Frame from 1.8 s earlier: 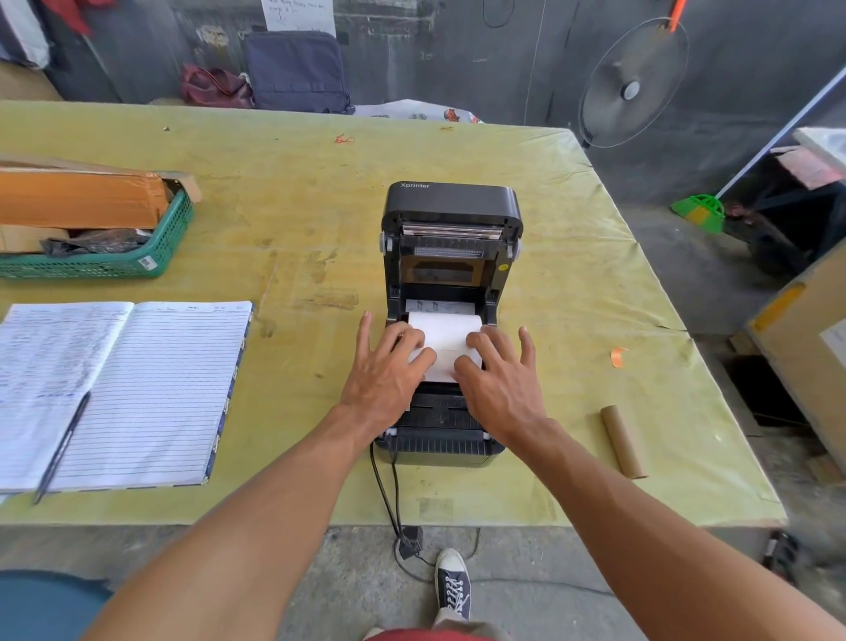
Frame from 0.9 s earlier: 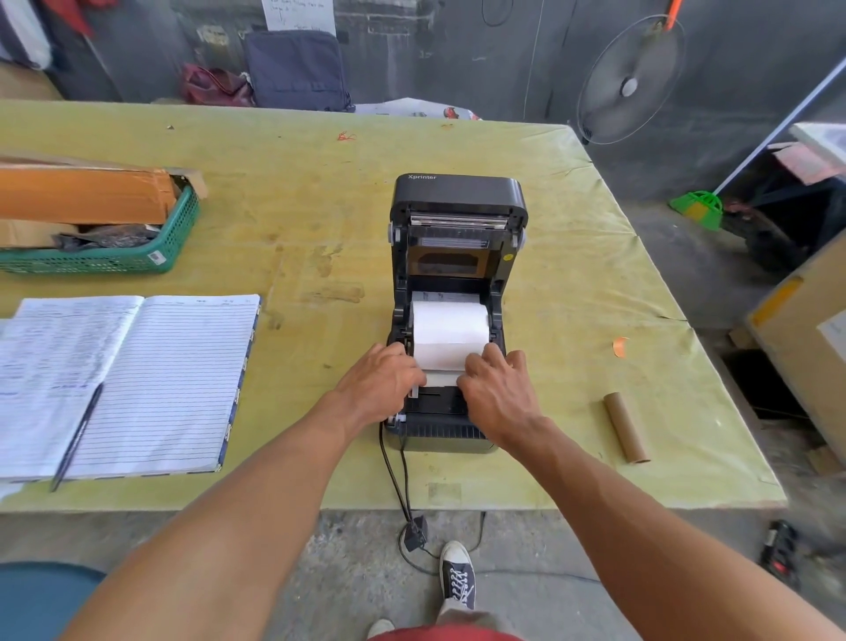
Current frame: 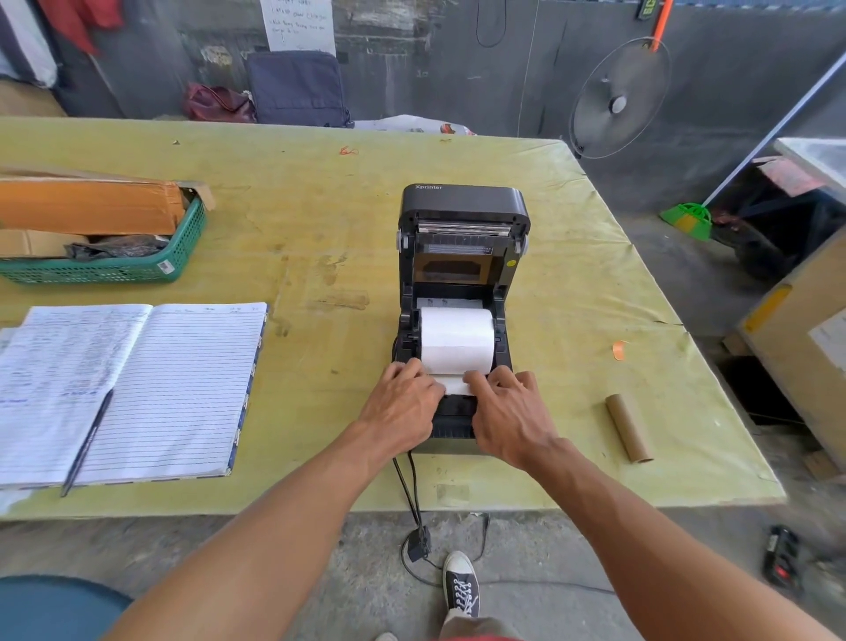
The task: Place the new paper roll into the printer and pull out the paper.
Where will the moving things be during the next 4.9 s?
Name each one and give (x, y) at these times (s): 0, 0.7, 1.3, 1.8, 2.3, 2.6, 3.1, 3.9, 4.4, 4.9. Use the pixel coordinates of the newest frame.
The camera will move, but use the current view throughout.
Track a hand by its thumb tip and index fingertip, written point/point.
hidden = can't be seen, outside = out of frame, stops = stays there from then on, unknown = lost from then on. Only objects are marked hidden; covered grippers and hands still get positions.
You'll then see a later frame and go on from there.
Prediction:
left hand: (416, 402)/(433, 396) (408, 398)/(439, 354) (410, 429)/(438, 366) (432, 423)/(443, 360) (429, 414)/(444, 356) (428, 417)/(447, 342) (428, 401)/(446, 349) (406, 427)/(417, 433) (434, 437)/(450, 408) (432, 455)/(455, 419)
right hand: (482, 413)/(470, 385) (495, 412)/(480, 362) (495, 420)/(477, 362) (483, 412)/(471, 367) (481, 409)/(466, 361) (465, 421)/(463, 353) (475, 406)/(468, 363) (483, 419)/(470, 422) (480, 461)/(473, 408) (492, 460)/(479, 446)

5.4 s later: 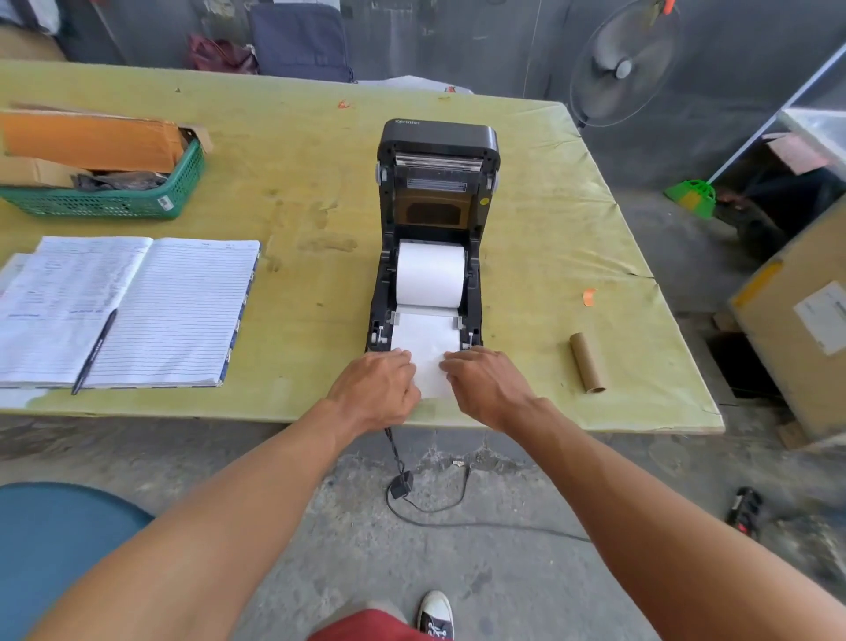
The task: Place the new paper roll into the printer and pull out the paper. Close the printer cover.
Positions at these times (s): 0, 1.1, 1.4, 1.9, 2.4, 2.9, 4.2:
black hinged printer cover: (438, 176) (438, 176) (438, 176) (442, 172) (439, 191) (432, 269) (430, 280)
left hand: (406, 380)/(401, 383) (407, 341)/(395, 348) (387, 219)/(387, 238) (390, 101)/(381, 137) (377, 142)/(379, 175) (380, 269)/(388, 282) (375, 309)/(362, 318)
right hand: (454, 371)/(449, 377) (436, 348)/(449, 342) (479, 241)/(487, 267) (498, 122)/(500, 156) (502, 156)/(503, 193) (485, 276)/(475, 301) (476, 314)/(473, 344)

